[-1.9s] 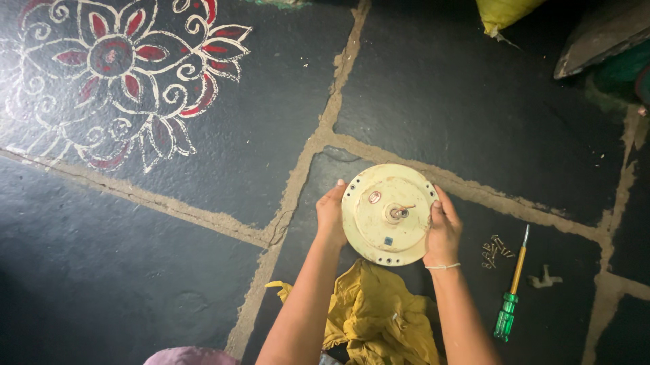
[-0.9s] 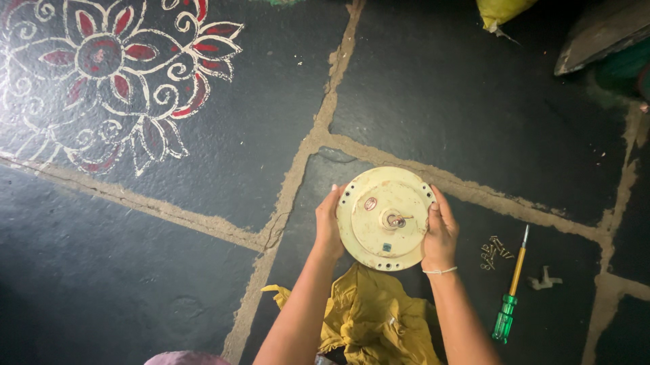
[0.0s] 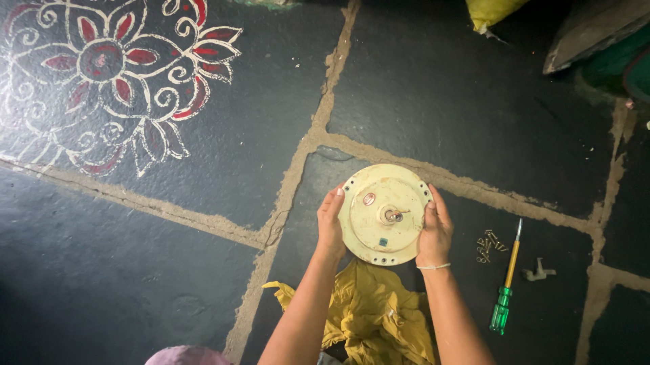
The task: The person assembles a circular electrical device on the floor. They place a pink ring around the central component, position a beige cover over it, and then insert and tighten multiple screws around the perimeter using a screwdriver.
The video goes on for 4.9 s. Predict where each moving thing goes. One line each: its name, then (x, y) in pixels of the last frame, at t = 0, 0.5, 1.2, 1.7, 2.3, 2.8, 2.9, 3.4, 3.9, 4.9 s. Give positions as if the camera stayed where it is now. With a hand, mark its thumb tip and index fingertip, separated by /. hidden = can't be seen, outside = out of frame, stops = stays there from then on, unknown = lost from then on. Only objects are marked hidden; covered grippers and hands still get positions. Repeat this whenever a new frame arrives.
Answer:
left hand: (339, 192)/(349, 184) (343, 188)/(345, 186) (354, 169)/(347, 197) (345, 172)/(344, 198) (373, 191)/(354, 168) (375, 192)/(360, 164) (375, 191)/(360, 162) (395, 260)/(385, 234) (450, 275)/(451, 268) (454, 261)/(452, 256)
right hand: (431, 202)/(428, 187) (442, 187)/(424, 189) (434, 180)/(424, 193) (429, 171)/(422, 191) (428, 206)/(420, 207) (459, 222)/(456, 222) (485, 225)/(485, 224) (484, 231)/(490, 228) (502, 235)/(503, 232) (479, 251)/(484, 248)

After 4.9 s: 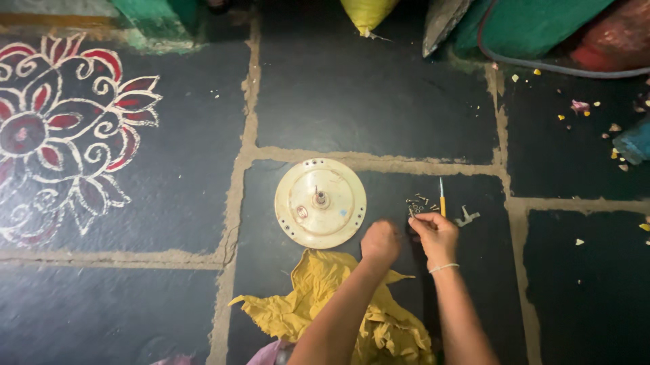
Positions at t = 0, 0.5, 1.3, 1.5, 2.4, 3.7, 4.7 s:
small metal screw: (411, 214) (419, 209) (357, 213) (357, 214) (353, 219) (382, 196) (347, 206)
left hand: (395, 236)/(394, 233) (387, 236)/(382, 232) (346, 215)/(347, 212) (346, 217)/(347, 212) (344, 219)/(345, 215) (306, 221)/(306, 211) (248, 256)/(256, 233)
right hand: (412, 221)/(415, 218) (421, 213)/(424, 209) (362, 220)/(360, 214) (360, 221)/(359, 214) (355, 225)/(354, 211) (386, 203)/(384, 196) (345, 207)/(343, 201)

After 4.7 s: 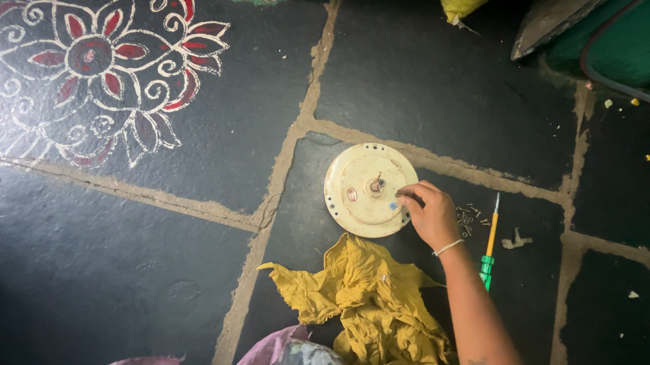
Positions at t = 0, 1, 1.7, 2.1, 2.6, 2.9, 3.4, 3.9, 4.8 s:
small metal screw: (398, 197) (407, 214) (405, 216) (406, 215) (405, 211) (410, 213) (408, 213) (398, 221) (398, 221)
left hand: (349, 231)/(359, 208) (328, 189)/(311, 172) (367, 241)/(317, 192) (366, 241)/(317, 193) (364, 238)/(318, 191) (364, 238)/(318, 191) (365, 238)/(319, 190) (364, 237)/(319, 190) (339, 206)/(300, 176)
right hand: (402, 198)/(402, 192) (413, 215)/(410, 210) (410, 218)/(408, 212) (408, 220)/(410, 213) (404, 210)/(413, 216) (408, 212)/(412, 213) (404, 210)/(411, 212) (456, 209)/(456, 200) (453, 207)/(455, 206)

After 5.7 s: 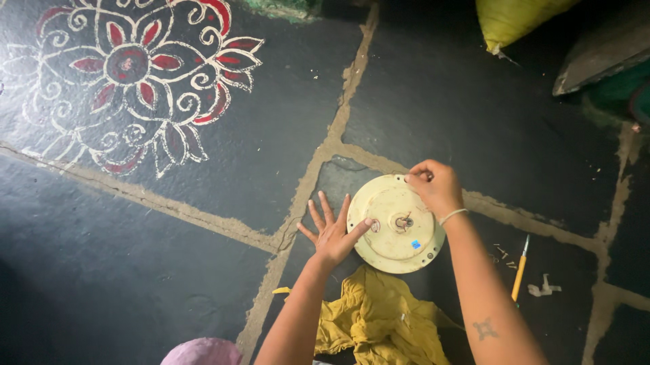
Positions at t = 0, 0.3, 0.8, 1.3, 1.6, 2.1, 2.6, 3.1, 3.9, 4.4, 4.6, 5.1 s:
small metal screw: (408, 177) (441, 176) (413, 177) (404, 179) (406, 179) (406, 180) (406, 179) (345, 201) stops
right hand: (409, 177)/(411, 175) (437, 180)/(435, 167) (415, 177)/(414, 169) (411, 178)/(409, 174) (412, 178)/(410, 174) (412, 176)/(410, 171) (410, 182)/(408, 171) (412, 173)/(418, 177) (400, 177)/(411, 178) (489, 264)/(497, 262) (483, 265)/(490, 265) (470, 263)/(481, 267)

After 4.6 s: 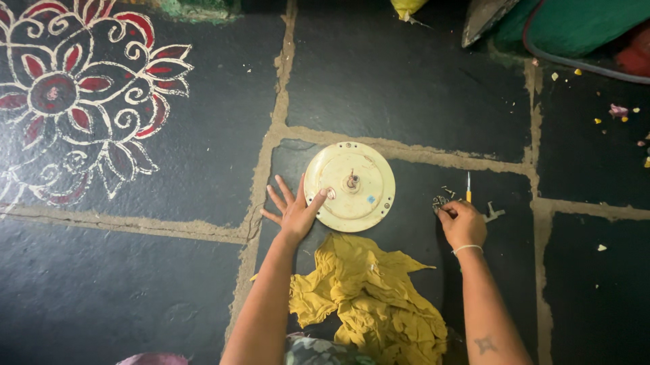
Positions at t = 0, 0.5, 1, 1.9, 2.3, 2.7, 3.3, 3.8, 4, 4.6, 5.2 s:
round beige fan motor housing: (349, 187) (349, 187) (348, 184) (344, 183) (344, 184) (344, 184) (344, 184) (344, 184) (344, 184) (346, 178) (344, 174)
small metal screw: hidden (427, 212) (450, 204) (375, 217) (365, 219) (366, 220) (370, 213) (366, 217) (391, 203) (390, 210) (380, 209)
left hand: (326, 194)/(303, 176) (328, 197)/(304, 178) (313, 200)/(305, 185) (343, 231)/(316, 218) (342, 231)/(316, 219) (343, 232)/(316, 218) (343, 231)/(316, 218) (343, 232)/(317, 215) (344, 232)/(316, 216) (346, 225)/(317, 214) (352, 225)/(294, 186)
right hand: (439, 212)/(445, 210) (428, 213)/(438, 214) (446, 208)/(448, 206) (376, 220)/(375, 220) (363, 221)/(369, 221) (363, 222)/(368, 222) (369, 215)/(373, 214) (367, 219)/(373, 217) (390, 209)/(391, 203) (391, 217)/(391, 202) (385, 213)/(382, 207)

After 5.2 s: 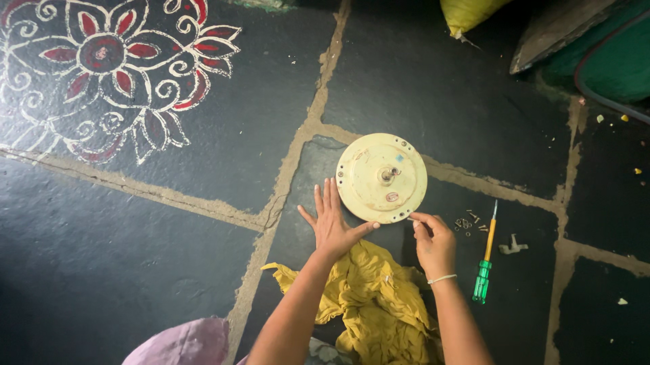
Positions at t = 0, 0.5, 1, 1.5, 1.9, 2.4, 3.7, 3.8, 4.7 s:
small metal screw: hidden hidden hidden hidden hidden hidden (482, 226) (480, 228) (402, 221)
left hand: (381, 228)/(329, 181) (381, 229)/(330, 182) (381, 228)/(330, 181) (382, 228)/(331, 181) (381, 228)/(330, 181) (380, 227)/(329, 180) (381, 226)/(331, 178) (379, 224)/(330, 178) (406, 220)/(403, 217)
right hand: (415, 223)/(413, 216) (408, 218)/(409, 213) (407, 218)/(408, 211) (408, 220)/(408, 210) (400, 214)/(407, 216) (401, 214)/(407, 216) (481, 232)/(487, 230) (483, 233)/(487, 232) (402, 223)/(400, 225)

